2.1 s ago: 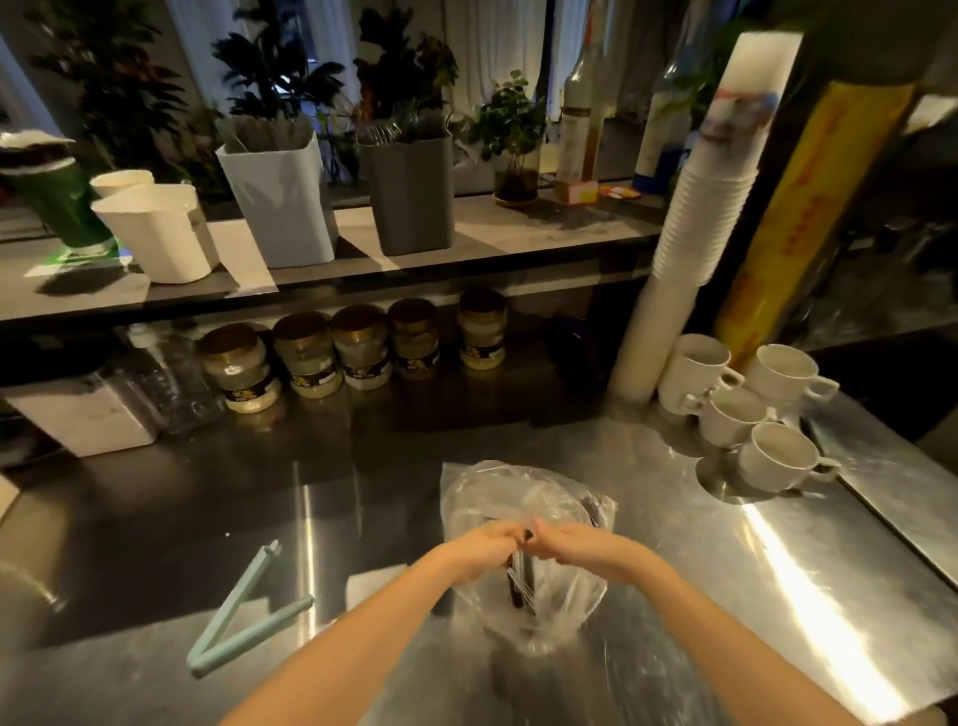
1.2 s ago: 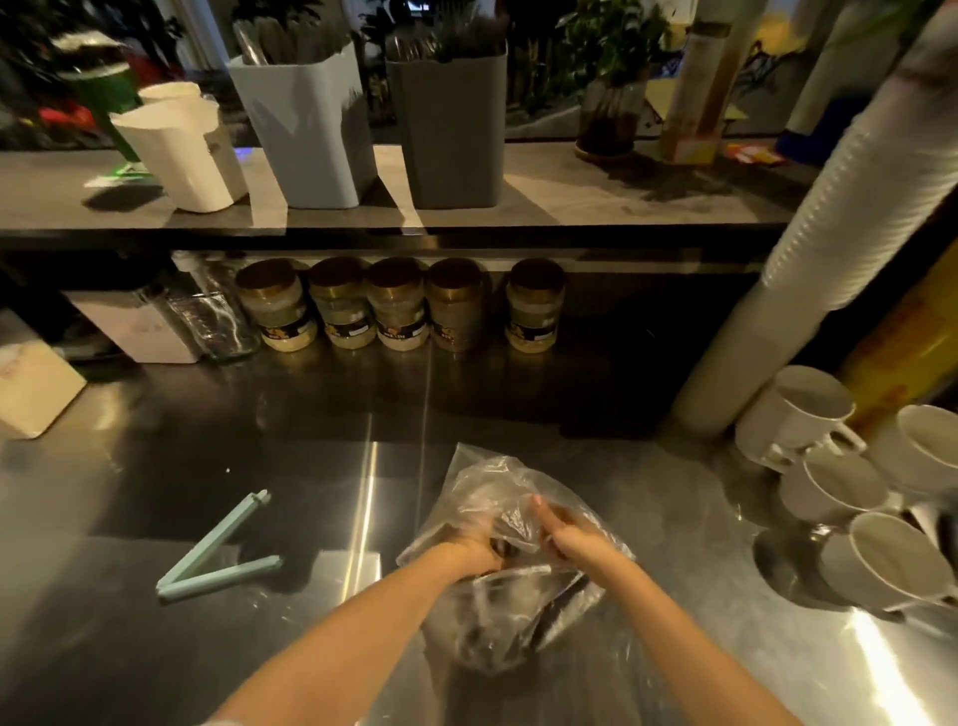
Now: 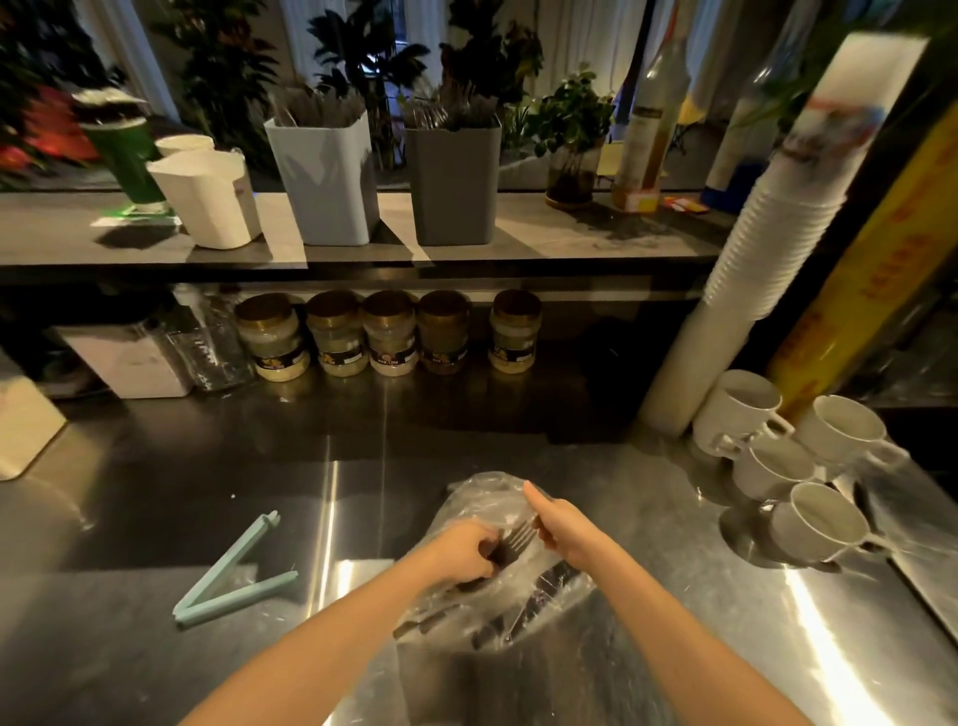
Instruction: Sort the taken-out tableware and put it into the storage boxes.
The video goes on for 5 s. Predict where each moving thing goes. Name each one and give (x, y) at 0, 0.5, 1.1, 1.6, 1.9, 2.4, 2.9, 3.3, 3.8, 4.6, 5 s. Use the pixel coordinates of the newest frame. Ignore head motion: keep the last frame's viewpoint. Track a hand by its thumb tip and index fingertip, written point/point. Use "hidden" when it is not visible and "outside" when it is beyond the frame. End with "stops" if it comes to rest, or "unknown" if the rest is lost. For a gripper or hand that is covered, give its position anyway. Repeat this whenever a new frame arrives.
clear plastic bag: (497, 566) (483, 577) (456, 599) stops
bunch of black plastic forks: (482, 566) (456, 545) (466, 529) (479, 507) (475, 495) (474, 491) (470, 484) (456, 468) (438, 503) (461, 487) (475, 471)
bunch of clear plastic spoons: hidden hidden (505, 486) (536, 479) (516, 475) (550, 469) (514, 467) (483, 494) (499, 470) (539, 498) (549, 556)
left hand: (494, 564)/(492, 561) (474, 530)/(486, 525) (477, 504)/(493, 491) (471, 471)/(482, 465) (461, 455)/(470, 450) (461, 448)/(472, 442) (448, 441)/(456, 439) (458, 453)/(471, 457) (413, 451)/(413, 450) (459, 427)/(469, 437) (480, 428)/(489, 433)
right hand: (522, 484)/(528, 515) (524, 487)/(517, 522) (481, 482)/(465, 482) (520, 477)/(506, 469) (500, 468)/(490, 479) (533, 462)/(512, 461) (491, 465)/(485, 489) (463, 506)/(483, 499) (499, 485)/(485, 496) (519, 497)/(524, 516) (529, 513)/(511, 522)

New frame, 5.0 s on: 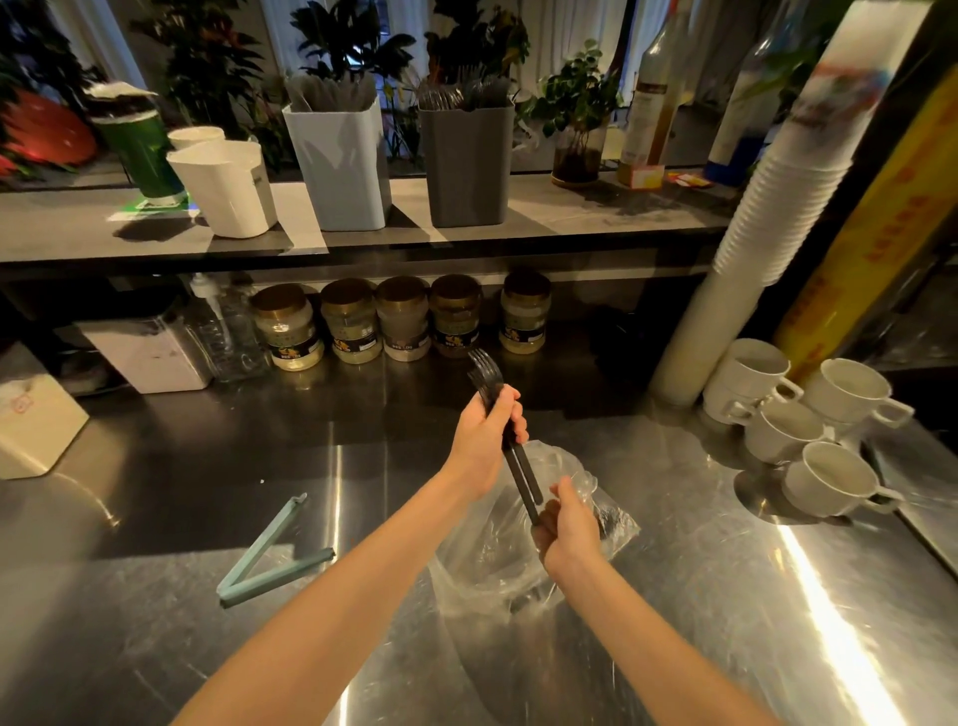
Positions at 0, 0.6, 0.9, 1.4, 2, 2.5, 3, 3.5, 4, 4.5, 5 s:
clear plastic bag: (516, 534) (516, 534) (516, 534) (516, 534) (516, 534) (516, 534) (516, 534) (516, 534) (516, 534) (515, 524) (527, 517)
bunch of black plastic forks: (509, 437) (490, 389) (459, 306) (426, 152) outside (460, 65) (461, 71) (463, 78) stops
bunch of clear plastic spoons: (581, 516) (529, 412) (515, 339) (468, 188) outside outside (477, 45) (537, 71) (567, 364) (594, 438) (616, 496)
left hand: (511, 397)/(520, 401) (494, 374)/(515, 384) (477, 311)/(470, 306) (430, 164)/(419, 163) outside (465, 86)/(453, 90) (453, 70)/(463, 66) (473, 77)/(476, 89) (524, 395)/(525, 422) (516, 537)/(533, 547) (523, 525)/(512, 509)
right hand: (559, 477)/(542, 487) (497, 420)/(498, 435) (479, 355)/(481, 363) (440, 213)/(440, 215) (411, 27)/(417, 41) outside (456, 61)/(463, 75) (513, 87)/(498, 98) (531, 376)/(556, 400) (547, 500)/(599, 505) (582, 509)/(588, 519)

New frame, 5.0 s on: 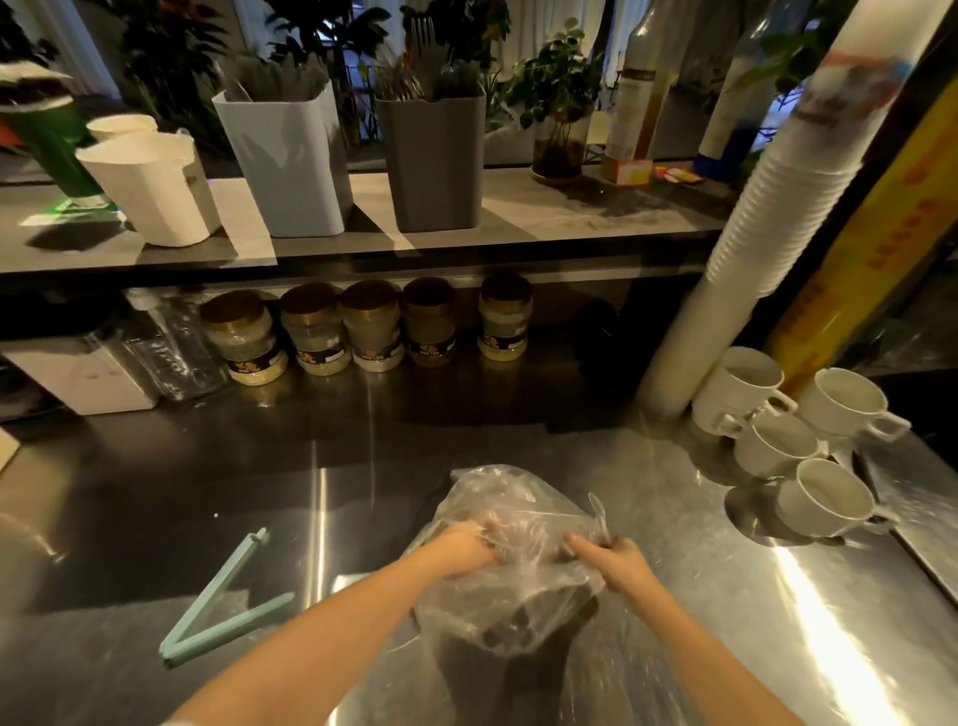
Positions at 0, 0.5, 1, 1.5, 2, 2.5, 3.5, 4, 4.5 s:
clear plastic bag: (506, 557) (513, 550) (515, 546) (515, 543) (513, 546) (519, 557) (519, 582) stops
bunch of clear plastic spoons: (602, 527) (597, 520) (593, 515) (603, 515) (594, 499) (608, 500) (597, 415) (618, 412) (527, 456)
left hand: (503, 560)/(492, 539) (517, 581)/(518, 542) (541, 543)/(510, 512) (516, 544)/(512, 538) (531, 540)/(536, 548) (523, 486)/(544, 482) (545, 476)/(569, 461) (500, 466)/(512, 473) (490, 421)/(499, 433)
right hand: (566, 543)/(572, 551) (523, 552)/(566, 528) (578, 542)/(567, 533) (577, 528)/(564, 530) (567, 531)/(566, 512) (563, 520)/(566, 509) (553, 416)/(540, 430) (596, 404)/(582, 430) (490, 472)/(489, 497)

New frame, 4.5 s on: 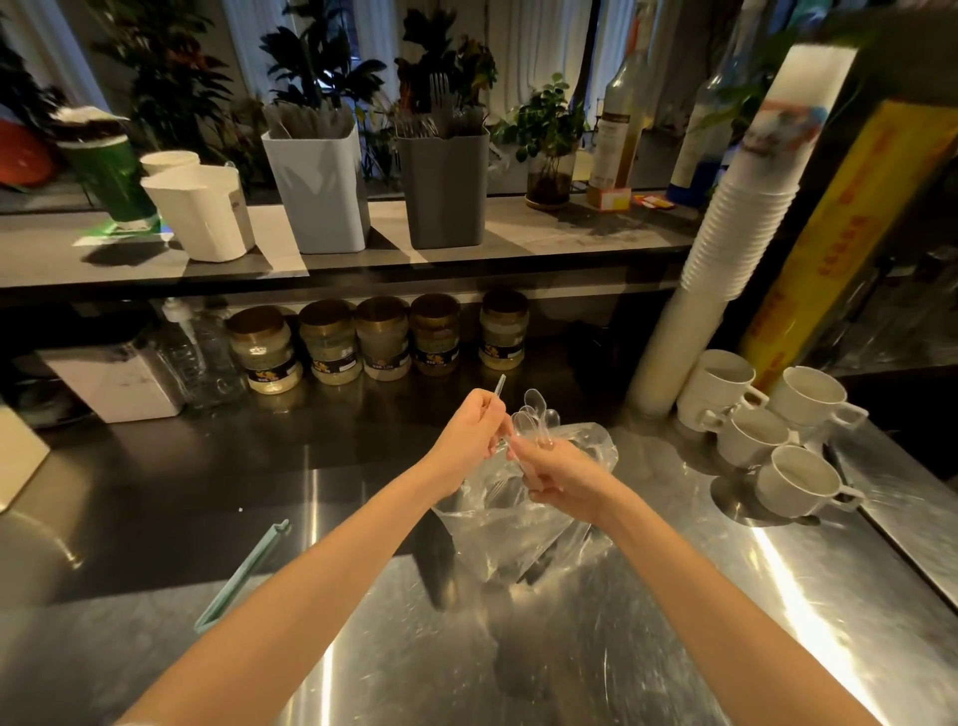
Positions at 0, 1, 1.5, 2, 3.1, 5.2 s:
bunch of clear plastic spoons: (534, 427) (525, 428) (519, 423) (532, 441) (590, 463) hidden
left hand: (501, 401)/(509, 412) (521, 451)/(488, 429) (492, 370)/(484, 384) (517, 404)/(533, 412) (620, 427)/(636, 404) (516, 495)/(524, 497)
right hand: (504, 439)/(502, 464) (521, 419)/(524, 459) (493, 454)/(504, 470) (507, 455)/(491, 460) (562, 462)/(544, 458) (565, 521)/(547, 499)

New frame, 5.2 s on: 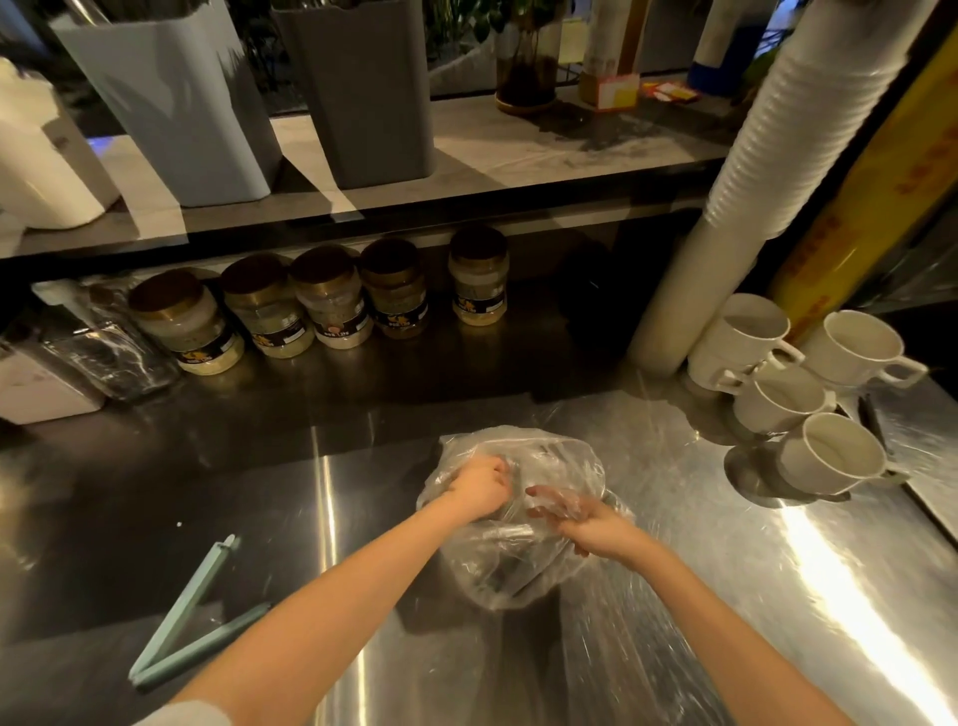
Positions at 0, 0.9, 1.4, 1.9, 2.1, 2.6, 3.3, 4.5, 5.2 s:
bunch of clear plastic spoons: hidden hidden hidden hidden hidden (588, 587) (606, 482) (544, 456) (517, 438)
left hand: (497, 490)/(507, 495) (491, 511)/(489, 498) (526, 562)/(504, 536) (512, 557)/(502, 556) (506, 533)/(500, 539) (538, 503)/(540, 511) (511, 492)/(505, 539) (454, 440)/(492, 495) (474, 454)/(484, 445)
right hand: (555, 523)/(534, 495) (583, 529)/(565, 501) (564, 585)/(529, 571) (559, 593)/(535, 586) (556, 602)/(521, 583) (546, 556)/(528, 525) (560, 483)/(547, 459) (506, 424)/(499, 434) (469, 428)/(461, 437)

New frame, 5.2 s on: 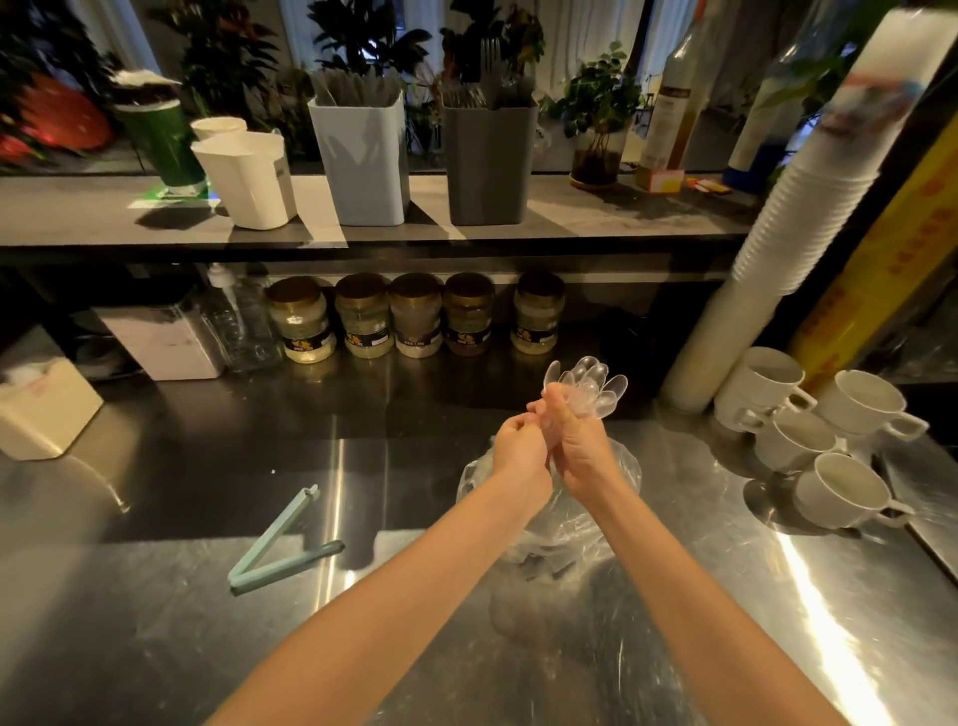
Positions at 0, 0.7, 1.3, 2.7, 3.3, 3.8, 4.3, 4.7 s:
bunch of clear plastic spoons: (576, 404) (466, 409) (296, 392) (238, 127) (251, 145) hidden hidden hidden
left hand: (543, 413)/(548, 413) (469, 353)/(481, 348) (312, 318)/(325, 331) (218, 70)/(215, 74) (240, 102)/(247, 112) (251, 80)/(249, 133) (479, 356)/(458, 397) (539, 520)/(532, 537)
right hand: (542, 391)/(535, 398) (427, 433)/(422, 423) (242, 391)/(233, 387) (206, 126)/(226, 101) (223, 110)/(258, 136) (245, 117)/(271, 142) (484, 364)/(488, 394) (567, 528)/(562, 517)

